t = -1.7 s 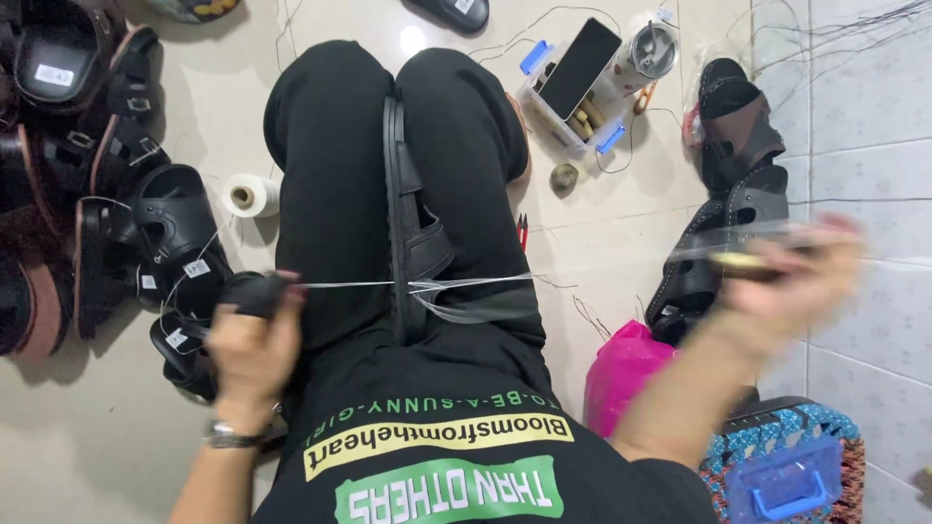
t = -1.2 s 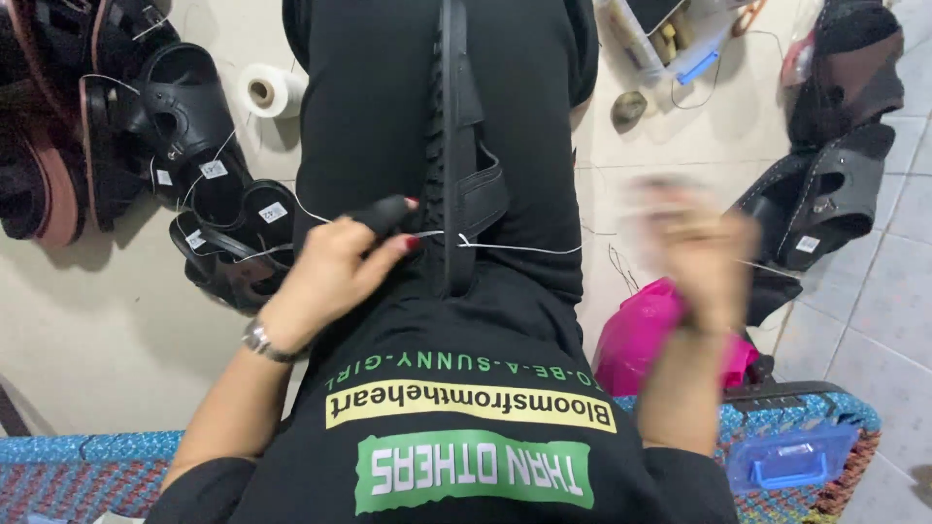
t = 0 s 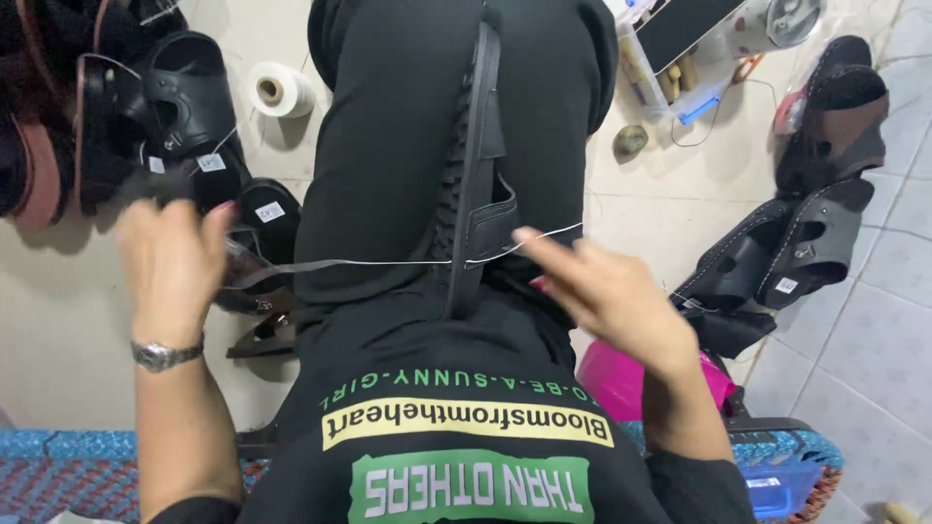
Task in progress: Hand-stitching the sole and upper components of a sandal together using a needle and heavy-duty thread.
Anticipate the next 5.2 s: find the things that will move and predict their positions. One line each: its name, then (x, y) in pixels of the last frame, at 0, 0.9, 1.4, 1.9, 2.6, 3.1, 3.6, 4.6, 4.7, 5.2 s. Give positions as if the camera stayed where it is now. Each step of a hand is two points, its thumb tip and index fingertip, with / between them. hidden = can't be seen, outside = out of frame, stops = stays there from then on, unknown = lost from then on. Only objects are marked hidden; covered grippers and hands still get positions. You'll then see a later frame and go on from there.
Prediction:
black sandal with treaded sole: (478, 175) (470, 171) (466, 171) (476, 165) (465, 157) (477, 166) (468, 163) (503, 169) stops
wooden-handled stitching awl: (536, 245) (506, 264) (493, 256) (479, 249) (564, 306) (557, 275) (571, 272) (746, 265) (758, 265) (590, 227)
white heavy-duty thread: (454, 262) (436, 265) (436, 265) (434, 260) (464, 252) (479, 262) (491, 256) (472, 242) (475, 238) (479, 238)
left hand: (257, 209)/(224, 173) (450, 299)/(459, 183) (447, 303)/(455, 194) (403, 282)/(400, 278) (458, 290)/(429, 219) (476, 295)/(456, 202) (479, 287)/(461, 201) (346, 218)/(351, 190) (434, 246)/(397, 248) (432, 255)/(375, 251)
right hand: (557, 277)/(533, 229) (513, 282)/(474, 245) (500, 272)/(476, 246) (492, 267)/(494, 247) (568, 330)/(544, 275) (512, 307)/(519, 294) (547, 285)/(546, 278) outside (723, 256)/(732, 229) (567, 222)/(557, 225)

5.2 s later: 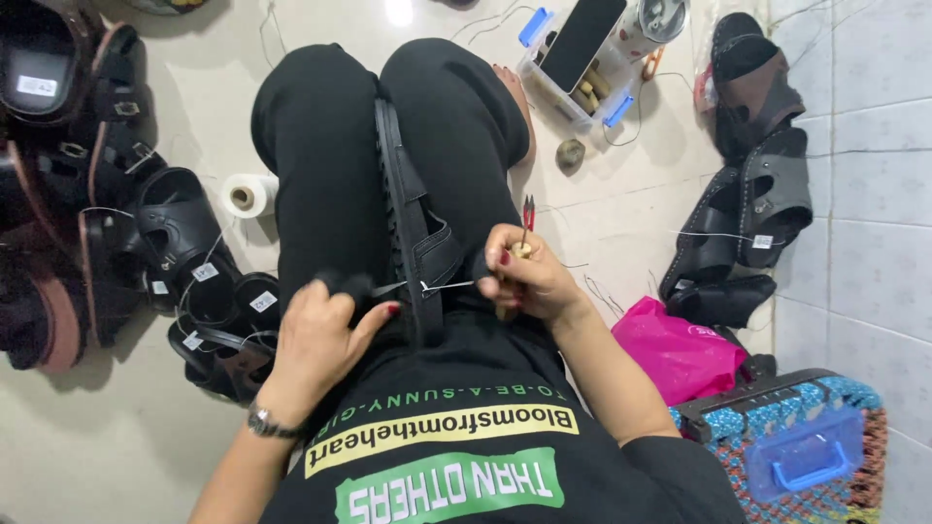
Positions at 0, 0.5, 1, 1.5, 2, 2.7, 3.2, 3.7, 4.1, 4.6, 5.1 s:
black sandal with treaded sole: (409, 221) (409, 221) (409, 221) (372, 228) (402, 237) (396, 241) (396, 241) (396, 241) (395, 234) stops
wooden-handled stitching awl: (520, 252) (594, 36) outside (362, 190) (523, 265) (494, 293) (481, 294) (467, 295) (456, 296) (429, 300) (402, 303)
white heavy-duty thread: (427, 287) (404, 288) (405, 289) (405, 289) (424, 303) (407, 321) (416, 296) (429, 300) (403, 319) stops
left hand: (393, 313)/(343, 322) (311, 334)/(331, 326) (383, 311)/(331, 242) (439, 316)/(403, 287) (427, 354)/(391, 254) (160, 304)/(149, 255) outside (61, 340)/(69, 338) (388, 355)/(369, 239) (401, 349)/(378, 240) (397, 351)/(364, 250)
right hand: (497, 253)/(493, 258) (571, 61)/outside outside (352, 196)/(344, 122) (513, 284)/(495, 267) (481, 314)/(461, 269) (588, 218)/(578, 178) (475, 305)/(432, 273) (458, 314)/(413, 289) (451, 314)/(412, 290) (411, 316)/(397, 290)

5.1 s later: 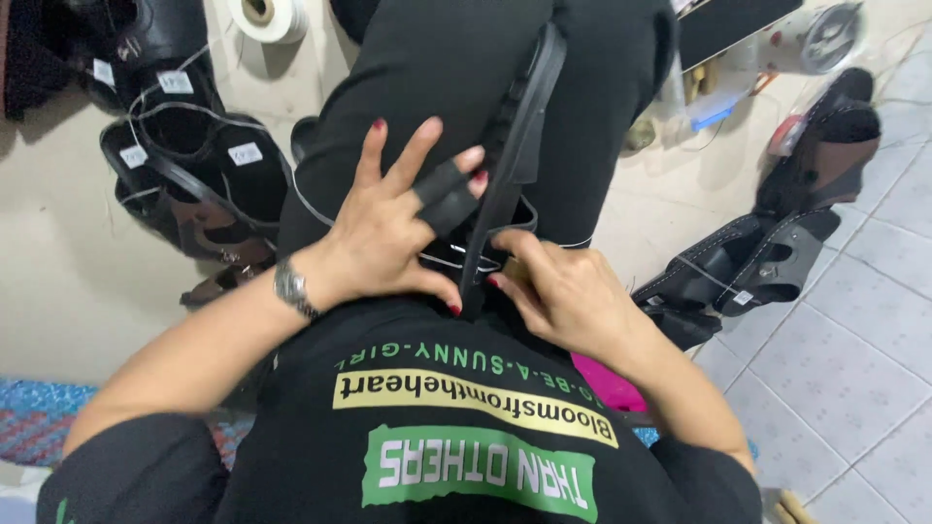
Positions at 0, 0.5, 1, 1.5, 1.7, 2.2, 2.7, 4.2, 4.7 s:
wooden-handled stitching awl: (502, 262) (500, 258) (526, 263) (572, 304) (624, 284) hidden hidden (575, 268) (568, 265)
white heavy-duty thread: (460, 266) (469, 253) (465, 245) (498, 261) (516, 263) (510, 247) (493, 251) (485, 256) (485, 256)
left hand: (466, 304)/(481, 182) (454, 279)/(457, 250) (477, 288)/(460, 257) (487, 317)/(477, 205) (505, 304)/(502, 194) (461, 261)/(463, 226) (210, 172)/(197, 140) (470, 293)/(501, 163) (476, 293)/(510, 171)
right hand: (505, 279)/(505, 247) (517, 268)/(518, 253) (525, 275)/(505, 246) (523, 304)/(523, 295) (579, 317)/(588, 308) (563, 266)/(559, 248) (877, 348)/(886, 350) (564, 284)/(536, 248) (564, 286)/(530, 244)

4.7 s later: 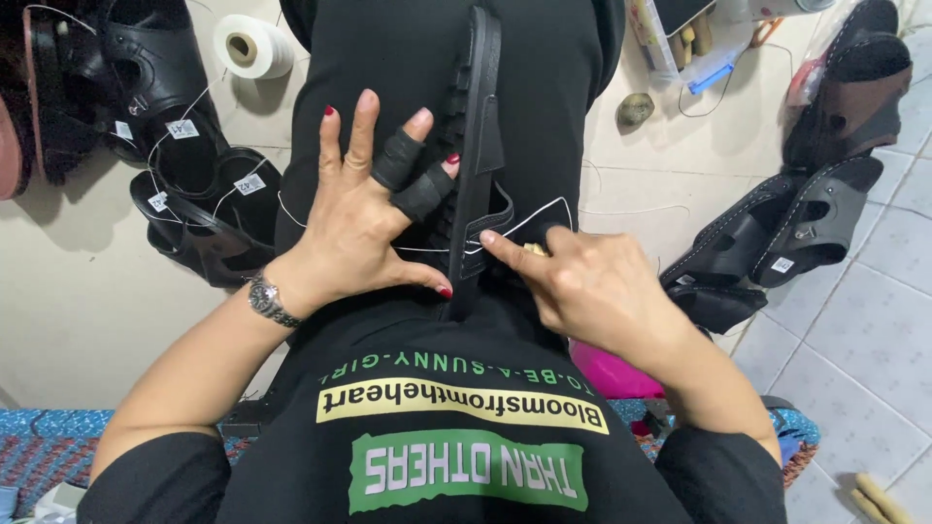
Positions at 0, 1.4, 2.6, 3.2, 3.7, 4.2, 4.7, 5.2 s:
black sandal with treaded sole: (475, 163) (451, 167) (461, 171) (464, 164) (489, 176) stops
wooden-handled stitching awl: (533, 250) (517, 261) (465, 249) (563, 271) (653, 260) (764, 267) (873, 273) (566, 287)
white heavy-duty thread: (466, 250) (466, 250) (448, 242) (481, 250) (480, 237) (476, 239) (460, 239) (470, 246)
left hand: (449, 291)/(459, 162) (423, 295)/(420, 162) (451, 286)/(429, 257) (466, 311)/(443, 197) (420, 242)/(416, 215) (426, 253)/(423, 227) (279, 207)/(277, 194) (431, 293)/(423, 287)
right hand: (533, 272)/(490, 234) (518, 278)/(471, 236) (493, 262)/(471, 244) (537, 303)/(532, 296) (646, 206)/(642, 225) (544, 259)/(533, 240) (884, 286)/(901, 266) (531, 300)/(537, 250)

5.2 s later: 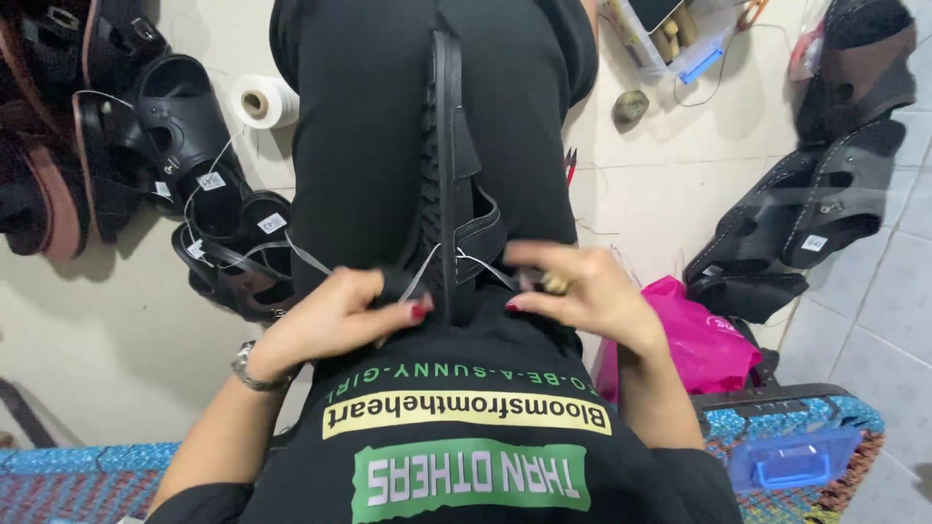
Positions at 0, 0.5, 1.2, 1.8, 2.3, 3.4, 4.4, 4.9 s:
black sandal with treaded sole: (453, 180) (453, 180) (440, 174) (426, 182) (423, 186) (423, 186) (445, 177) (451, 191)
wooden-handled stitching awl: (550, 282) (544, 210) (515, 241) (468, 255) (450, 251) (437, 248) (587, 195) (540, 209)
white heavy-duty thread: (459, 253) (452, 252) (444, 259) (444, 259) (435, 257) (430, 248) (457, 242) (451, 240)
left hand: (415, 301)/(410, 296) (381, 329)/(364, 347) (436, 293)/(427, 166) (436, 297)/(423, 180) (411, 278)/(412, 252) (422, 279)/(415, 257) (438, 297)/(420, 221) (384, 271)/(384, 245)
right hand: (518, 299)/(518, 250) (502, 209)/(504, 203) (514, 262)/(467, 233) (469, 275)/(436, 246) (473, 261)/(462, 248) (469, 256)/(451, 242) (500, 225)/(478, 215) (587, 151)/(601, 141)

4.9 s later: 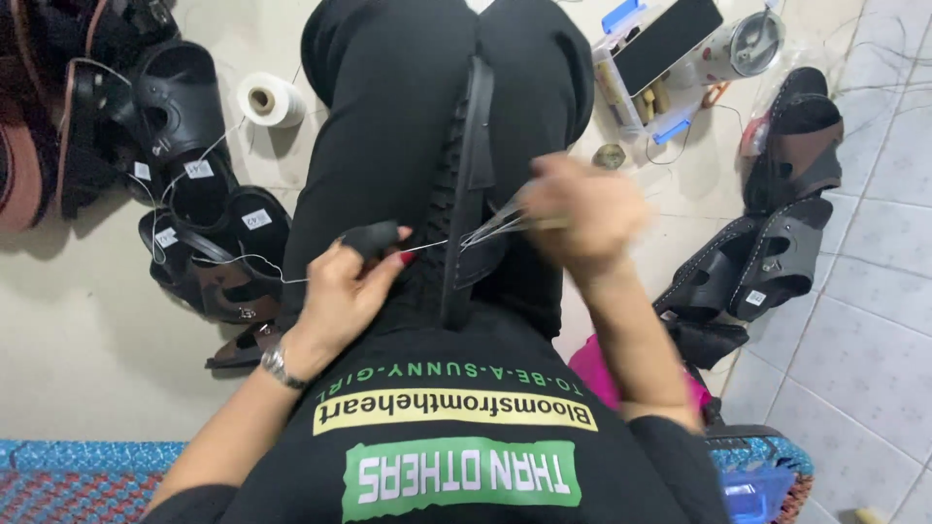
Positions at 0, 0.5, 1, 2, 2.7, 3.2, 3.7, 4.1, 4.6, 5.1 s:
black sandal with treaded sole: (466, 195) (466, 195) (466, 195) (477, 188) (472, 186) (471, 189) (480, 186) (471, 186) (488, 182) (474, 196)
wooden-handled stitching awl: (550, 223) (568, 227) (588, 231) (524, 243) hidden hidden (569, 295) (546, 257) hidden hidden
white heavy-duty thread: (466, 242) (476, 257) (474, 249) (464, 255) (464, 255) (436, 256) (471, 255) (472, 250) (494, 241) (476, 246)
left hand: (400, 262)/(406, 237) (296, 222)/(288, 203) (443, 266)/(415, 248) (448, 286)/(466, 168) (449, 294)/(463, 184) (406, 270)/(419, 250) (456, 291)/(433, 226) (469, 299)/(441, 196) (483, 296)/(452, 246) (263, 209)/(229, 186)
right hand: (599, 177)/(613, 169) (794, 295)/(841, 269) (569, 226)/(559, 236) (527, 263)/(485, 233) (499, 267)/(475, 237) (499, 255)/(452, 212) (563, 309)/(538, 258) (504, 255)/(509, 244) (545, 239)/(522, 217) (830, 275)/(875, 280)

